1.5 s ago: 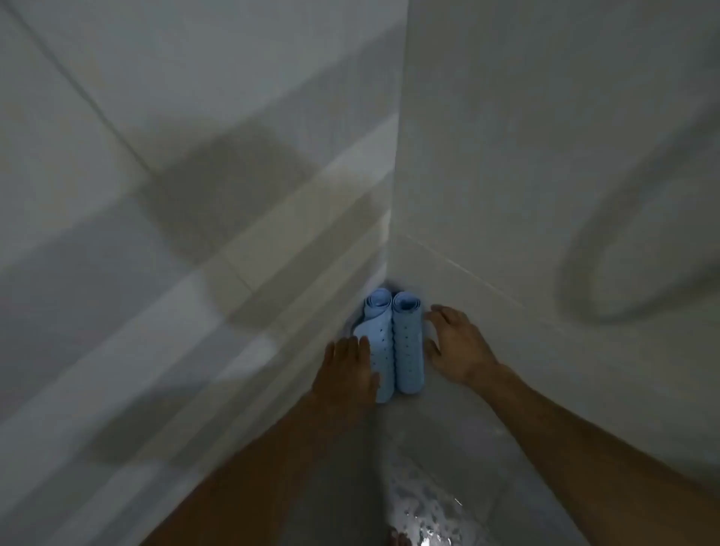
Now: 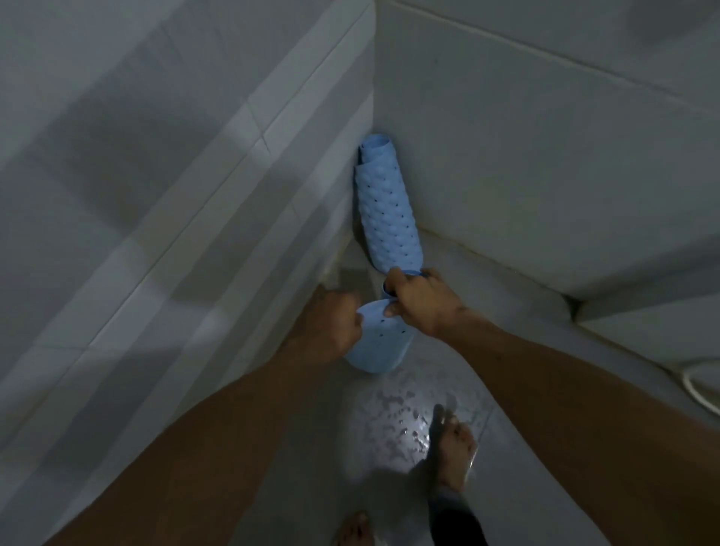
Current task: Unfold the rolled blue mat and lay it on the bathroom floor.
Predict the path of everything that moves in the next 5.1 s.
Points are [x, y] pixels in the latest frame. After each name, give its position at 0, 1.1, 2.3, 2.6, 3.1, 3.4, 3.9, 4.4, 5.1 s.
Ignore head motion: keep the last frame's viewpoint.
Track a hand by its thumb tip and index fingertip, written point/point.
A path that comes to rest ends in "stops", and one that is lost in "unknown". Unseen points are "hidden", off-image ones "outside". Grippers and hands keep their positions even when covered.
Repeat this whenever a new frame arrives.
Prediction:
blue perforated bath mat: [385, 330] [459, 403] [434, 383] [438, 382] [497, 413] [503, 461] [485, 450] [483, 449] [491, 426]
left hand: [360, 312]/[354, 309] [439, 390]/[435, 385] [361, 350]/[345, 335] [364, 343]/[344, 329] [400, 350]/[393, 334] [454, 373]/[449, 364] [441, 359]/[438, 351] [475, 408]/[465, 378] [489, 400]/[484, 370]
right hand: [390, 305]/[392, 286] [499, 432]/[492, 392] [523, 386]/[519, 349] [535, 389]/[554, 354] [596, 412]/[622, 409] [606, 450]/[640, 443] [577, 431]/[606, 429] [554, 450]/[574, 432] [556, 443]/[580, 431]

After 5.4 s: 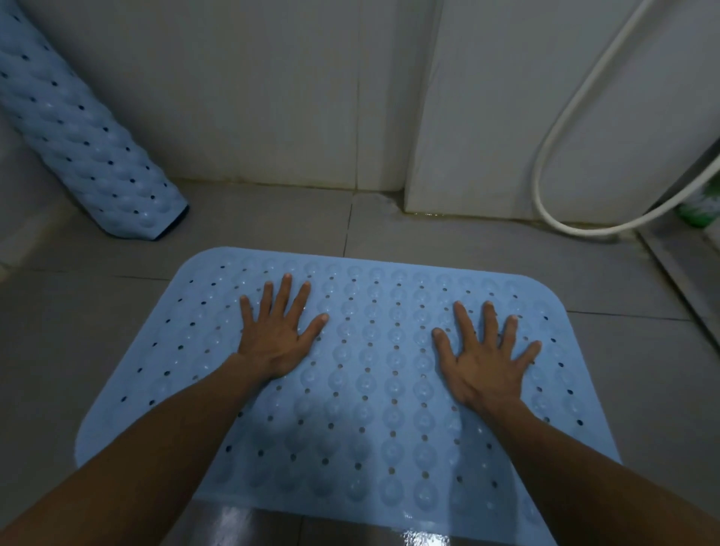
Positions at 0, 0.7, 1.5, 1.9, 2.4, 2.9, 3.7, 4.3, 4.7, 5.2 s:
blue perforated bath mat: [360, 377] [365, 362] stops
left hand: [321, 316]/[303, 279] [330, 315]/[303, 289] [253, 272]/[245, 245] [257, 275]/[252, 251] [255, 277]/[249, 254] [258, 278]/[250, 250] [261, 276]/[252, 251] [440, 287]/[418, 261] stops
right hand: [439, 331]/[465, 302] [439, 325]/[460, 297] [287, 274]/[307, 250] [287, 272]/[310, 253] [288, 273]/[316, 252] [289, 274]/[317, 252] [303, 275]/[323, 254] [484, 285]/[494, 262] [480, 284]/[489, 262] [475, 284]/[489, 262]

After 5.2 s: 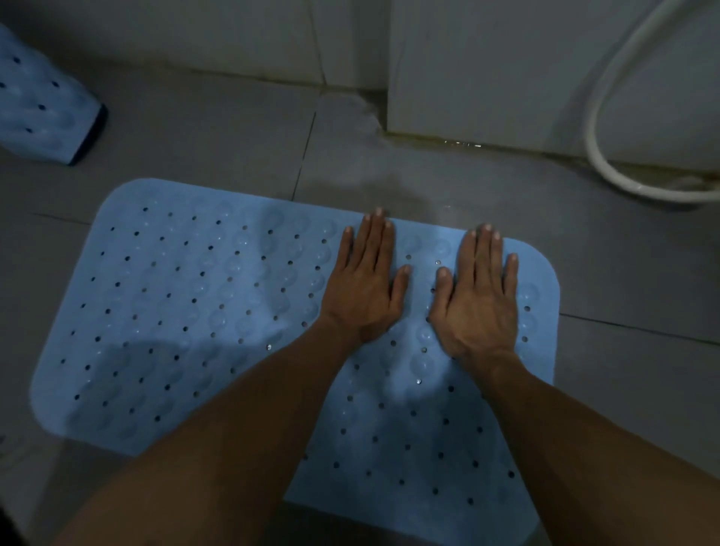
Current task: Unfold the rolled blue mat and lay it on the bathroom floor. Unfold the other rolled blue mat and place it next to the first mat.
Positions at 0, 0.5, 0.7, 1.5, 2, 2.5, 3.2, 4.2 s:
blue perforated bath mat: [43, 104] [43, 104] [43, 104] [43, 104] [43, 104] [43, 104] [43, 104] outside
left hand: [403, 267]/[383, 223] [401, 268]/[381, 225] [402, 269]/[382, 226] [260, 368]/[251, 319] [263, 366]/[249, 314] [266, 363]/[254, 313] [144, 347]/[124, 276] outside
right hand: [447, 269]/[478, 234] [446, 270]/[478, 235] [446, 271]/[476, 234] [284, 384]/[320, 341] [292, 372]/[326, 332] [293, 371]/[328, 330] [216, 317]/[263, 260] outside

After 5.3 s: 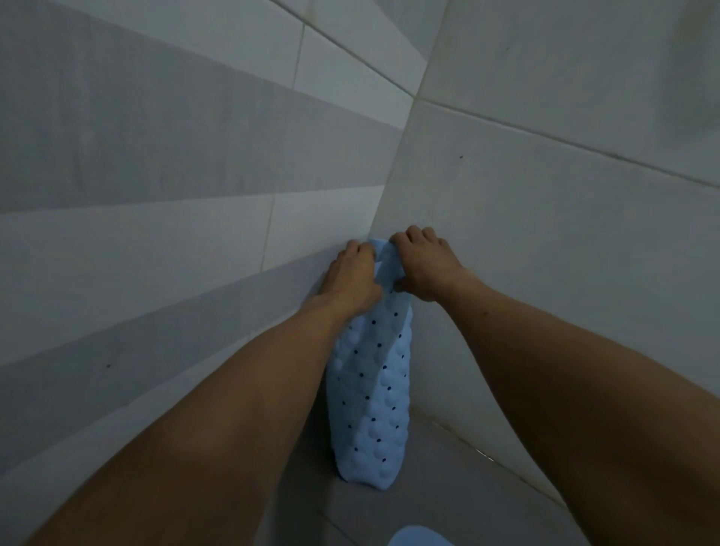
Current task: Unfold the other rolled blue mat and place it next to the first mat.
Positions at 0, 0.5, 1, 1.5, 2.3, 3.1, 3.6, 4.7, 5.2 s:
blue perforated bath mat: [371, 366] [416, 399] outside outside outside hidden hidden hidden hidden
left hand: [379, 282]/[374, 255] [467, 316]/[458, 307] outside outside outside outside unknown
right hand: [395, 285]/[394, 238] [484, 322]/[482, 285] outside outside outside unknown

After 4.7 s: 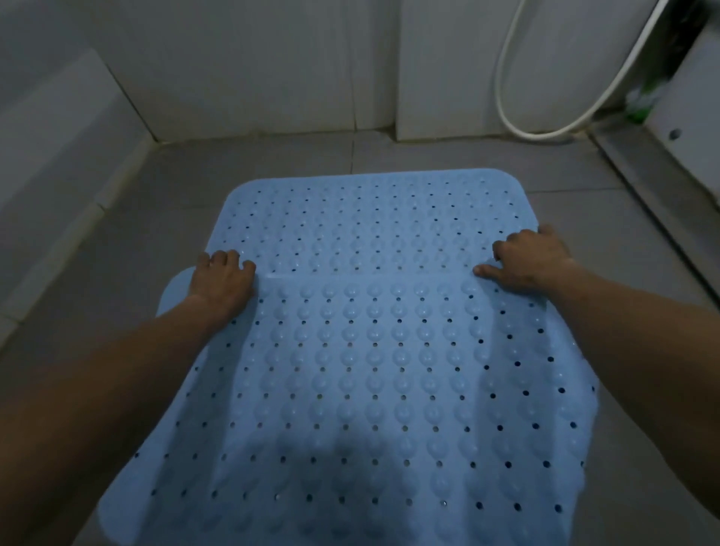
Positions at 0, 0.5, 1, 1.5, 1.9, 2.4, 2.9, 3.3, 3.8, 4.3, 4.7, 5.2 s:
blue perforated bath mat: [366, 400] [356, 401] [347, 410] [352, 406] [362, 414] [368, 462] [364, 456] [359, 457] [362, 456] [369, 451] stops
left hand: [250, 286]/[244, 263] [375, 339]/[346, 299] [376, 343]/[346, 306] [376, 343]/[346, 306] [375, 351]/[347, 313] [382, 390]/[356, 343] [345, 374]/[320, 336] [335, 373]/[316, 338] [330, 374]/[310, 339] [267, 358]/[254, 325] [261, 354]/[251, 324] [265, 351]/[249, 316]
right hand: [476, 265]/[501, 252] [477, 307]/[491, 276] [541, 314]/[584, 328] [554, 374]/[579, 310] [475, 365]/[491, 329] [490, 404]/[510, 367] [466, 375]/[490, 337] [461, 374]/[484, 336] [457, 374]/[480, 335] [315, 362]/[329, 322] [288, 356]/[306, 323] [292, 348]/[311, 312]

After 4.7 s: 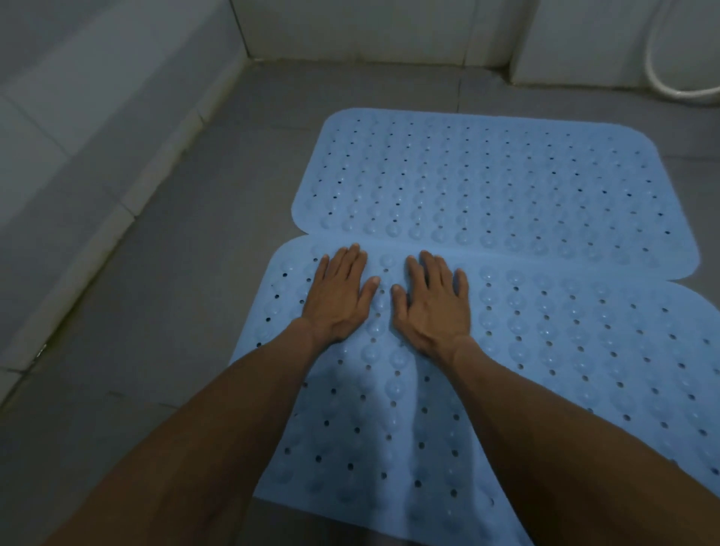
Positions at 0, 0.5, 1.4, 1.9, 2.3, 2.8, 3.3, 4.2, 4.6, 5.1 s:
left hand: [371, 279]/[358, 250] [374, 277]/[356, 242] [377, 277]/[357, 242] [517, 292]/[490, 255] [573, 307]/[542, 269] [562, 309]/[541, 270] [563, 309]/[543, 270] [505, 322]/[484, 285] [463, 408]/[436, 355] [459, 404]/[437, 355]
right hand: [399, 285]/[414, 257] [403, 278]/[421, 246] [403, 277]/[423, 247] [565, 299]/[582, 268] [596, 308]/[611, 276] [593, 309]/[612, 278] [594, 308]/[614, 277] [568, 337]/[589, 299] [481, 408]/[503, 361] [479, 406]/[504, 361]

